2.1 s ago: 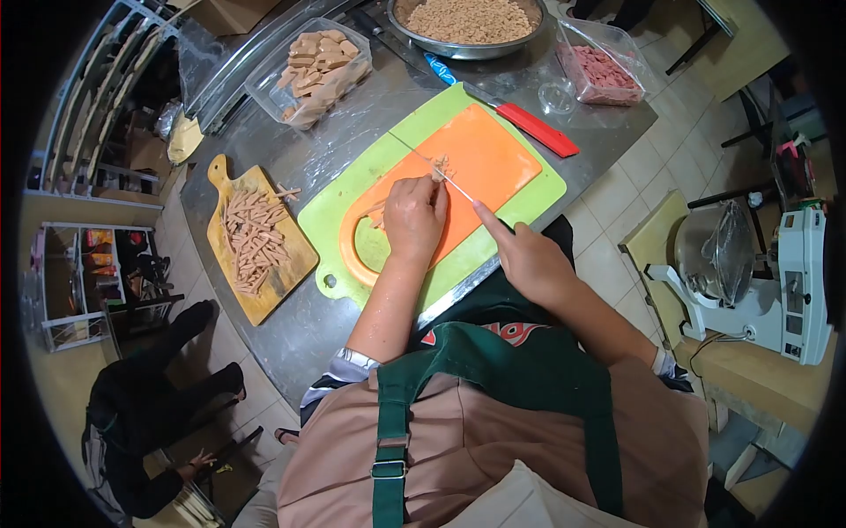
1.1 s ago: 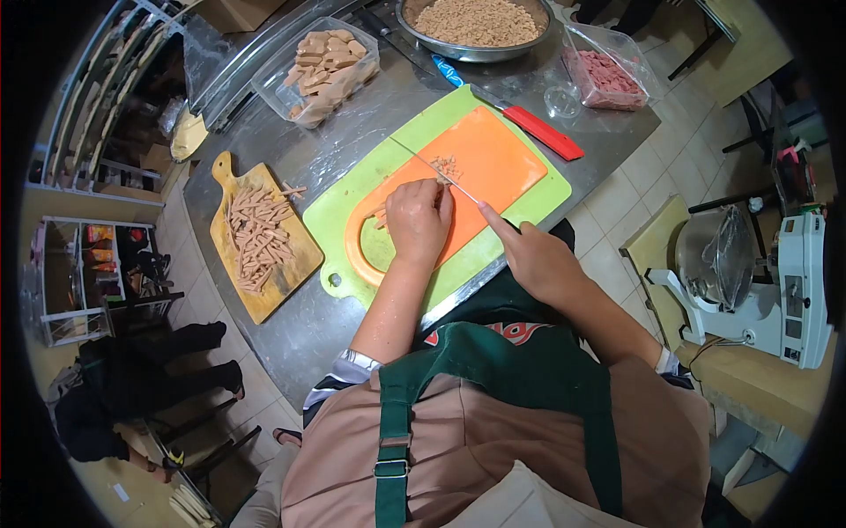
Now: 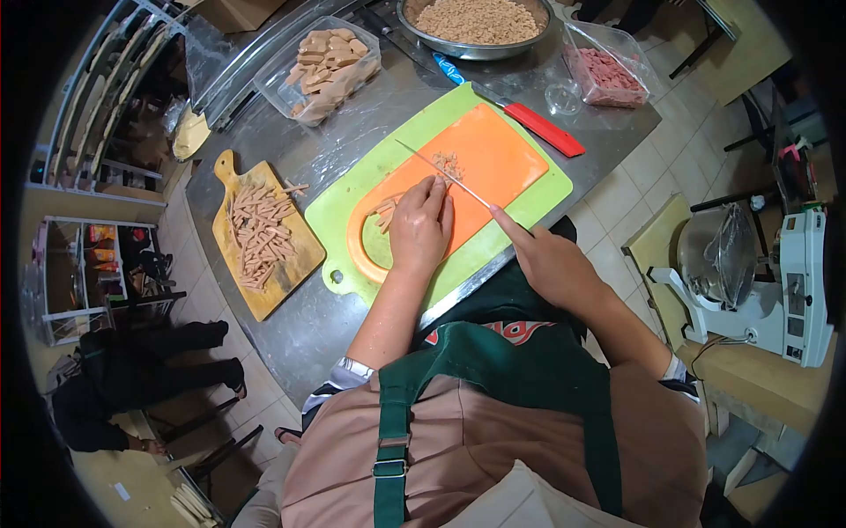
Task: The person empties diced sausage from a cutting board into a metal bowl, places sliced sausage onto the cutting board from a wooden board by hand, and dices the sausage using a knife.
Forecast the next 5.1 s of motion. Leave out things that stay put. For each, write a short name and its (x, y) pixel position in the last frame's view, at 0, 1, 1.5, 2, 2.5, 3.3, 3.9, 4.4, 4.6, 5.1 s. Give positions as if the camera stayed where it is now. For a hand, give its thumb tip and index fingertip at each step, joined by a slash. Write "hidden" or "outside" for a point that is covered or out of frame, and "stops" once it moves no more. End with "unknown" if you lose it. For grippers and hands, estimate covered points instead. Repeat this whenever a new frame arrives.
black-handled kitchen knife: (463, 187) (451, 193) (466, 204) (466, 206) (465, 210) (456, 199) (451, 206) (449, 203) (452, 201) (454, 198)
bunch of sausage strips: (442, 180) (434, 187) stops
right hand: (523, 253)/(497, 209) (510, 256)/(480, 213) (527, 275)/(505, 231) (522, 270)/(499, 231) (528, 279)/(501, 236) (513, 260)/(489, 220) (503, 261)/(483, 221) (506, 261)/(487, 221) (511, 259)/(490, 221) (517, 253)/(490, 214)

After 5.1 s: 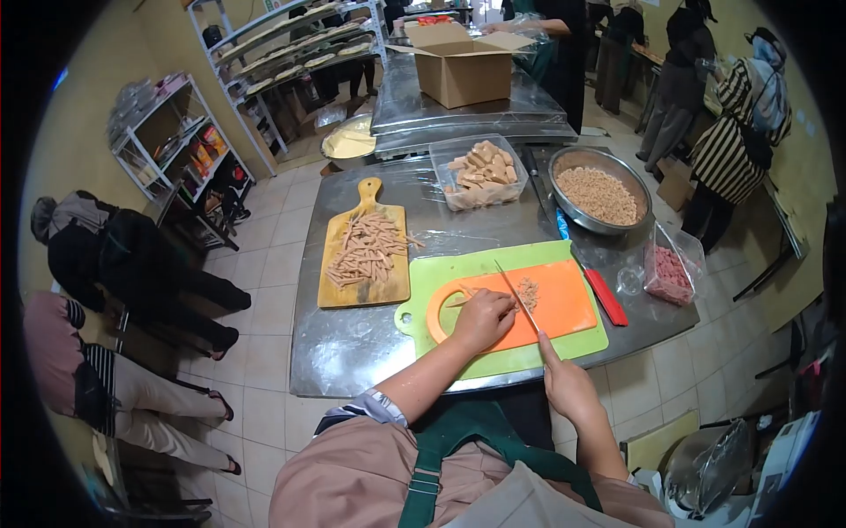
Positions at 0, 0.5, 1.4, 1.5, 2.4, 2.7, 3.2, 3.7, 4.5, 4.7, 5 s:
black-handled kitchen knife: (525, 310) (529, 310) (549, 326) (544, 322) (519, 294) (534, 298) (537, 311) (528, 314) (529, 305) (529, 318) (525, 306)
right hand: (547, 371)/(543, 334) (550, 365)/(549, 327) (563, 367)/(566, 345) (559, 363)/(560, 341) (534, 351)/(532, 316) (548, 356)/(550, 319) (555, 371)/(555, 336) (547, 378)/(542, 341) (545, 363)/(544, 327) (550, 385)/(546, 344) (541, 363)/(540, 326)

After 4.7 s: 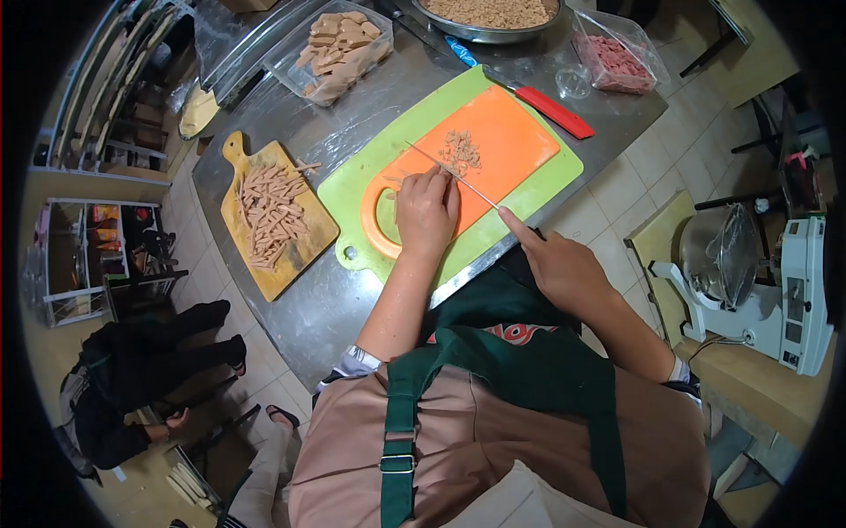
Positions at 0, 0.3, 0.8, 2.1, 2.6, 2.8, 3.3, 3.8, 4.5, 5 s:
black-handled kitchen knife: (471, 187) (461, 173) (466, 184) (458, 192) (470, 196) (465, 190) (490, 205) (455, 196) (463, 206) (471, 194)
bunch of sausage strips: (448, 172) (446, 171) (446, 173) (439, 180) (441, 182) (440, 181) (441, 183) (434, 181) (433, 187) (437, 189)
left hand: (451, 183)/(446, 176) (451, 184)/(445, 181) (451, 185)/(443, 180) (448, 191)/(439, 182) (445, 192)/(439, 186) (445, 194)/(439, 187) (444, 194)/(439, 190) (445, 192)/(439, 190) (440, 195)/(436, 192) (442, 197)/(435, 196)
right hand: (533, 254)/(507, 210) (511, 229)/(489, 187) (530, 247)/(504, 203) (526, 255)/(494, 211) (526, 254)/(504, 212) (519, 243)/(496, 204) (549, 263)/(526, 226) (513, 249)/(489, 212) (525, 262)/(495, 222) (526, 250)/(505, 210)

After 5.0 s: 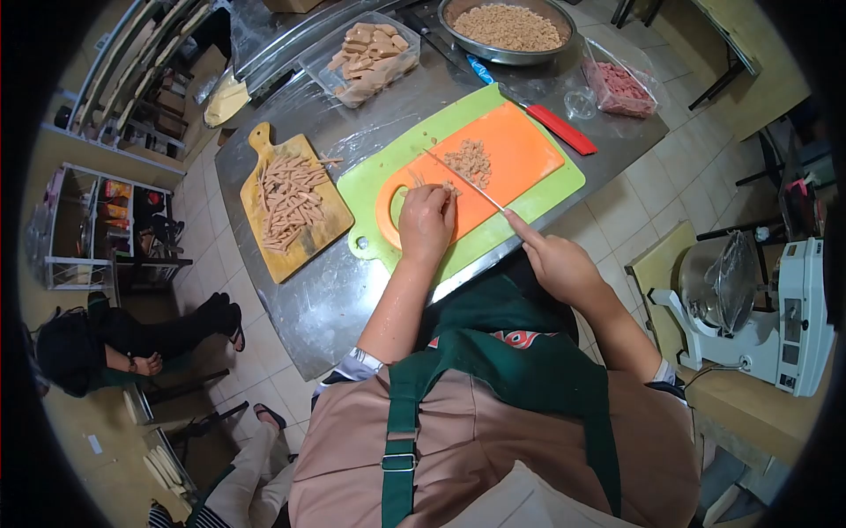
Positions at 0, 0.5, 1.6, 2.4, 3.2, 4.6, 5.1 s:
black-handled kitchen knife: (481, 193) (465, 200) (463, 204) (453, 190) (457, 205) (459, 200) (477, 186)
left hand: (454, 197)/(447, 195) (449, 198)/(445, 196) (447, 202)/(444, 199) (446, 203)/(443, 202) (443, 204)/(438, 206) (451, 210)/(433, 186) (444, 195)/(441, 184)
right hand: (529, 249)/(511, 209) (511, 250)/(491, 213) (517, 263)/(492, 222) (494, 241)/(478, 200) (511, 262)/(492, 219) (508, 248)/(488, 207) (519, 237)/(502, 197)

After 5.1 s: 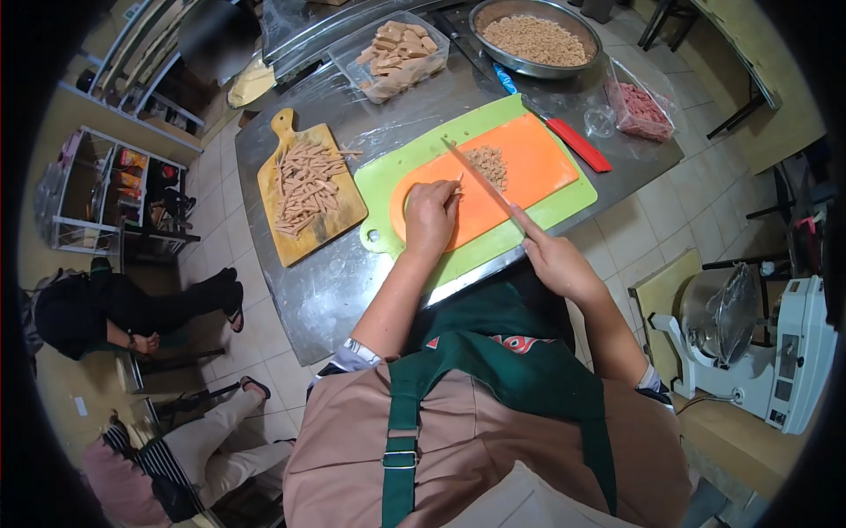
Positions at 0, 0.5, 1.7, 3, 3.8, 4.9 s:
black-handled kitchen knife: (492, 191) (485, 194) (483, 198) (476, 202) (467, 194) (466, 209)
left hand: (459, 197)/(457, 186) (457, 203)/(447, 193) (464, 201)/(459, 190) (459, 195)/(455, 195) (457, 197)/(453, 195) (452, 201)/(448, 201)
right hand: (528, 245)/(516, 204) (533, 246)/(514, 208) (526, 252)/(511, 213) (528, 267)/(505, 220) (516, 254)/(493, 209) (518, 266)/(495, 225)

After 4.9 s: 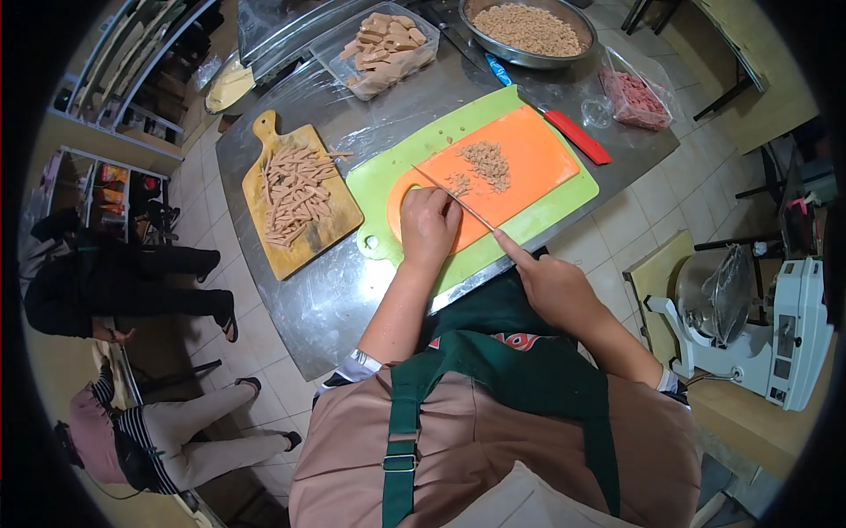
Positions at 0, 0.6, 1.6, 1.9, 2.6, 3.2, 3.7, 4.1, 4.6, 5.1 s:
black-handled kitchen knife: (471, 211) (460, 202) (496, 181) (496, 181) (491, 188) (479, 188) (482, 186) (477, 185) (477, 185) (500, 211)
bunch of sausage strips: (448, 195) (448, 198) (448, 204) (450, 197) (467, 183) stops
left hand: (453, 202)/(449, 202) (454, 202)/(448, 203) (455, 224)/(439, 200) (450, 209)/(442, 186) (470, 197)/(459, 177) (471, 191)/(467, 182) (470, 192)/(467, 190) stops
right hand: (526, 267)/(501, 227) (512, 262)/(490, 222) (533, 229)/(522, 192) (532, 231)/(520, 193) (533, 249)/(519, 205) (529, 251)/(508, 209) (526, 249)/(506, 202) (521, 244)/(501, 201) (518, 238)/(501, 200) (542, 264)/(554, 255)

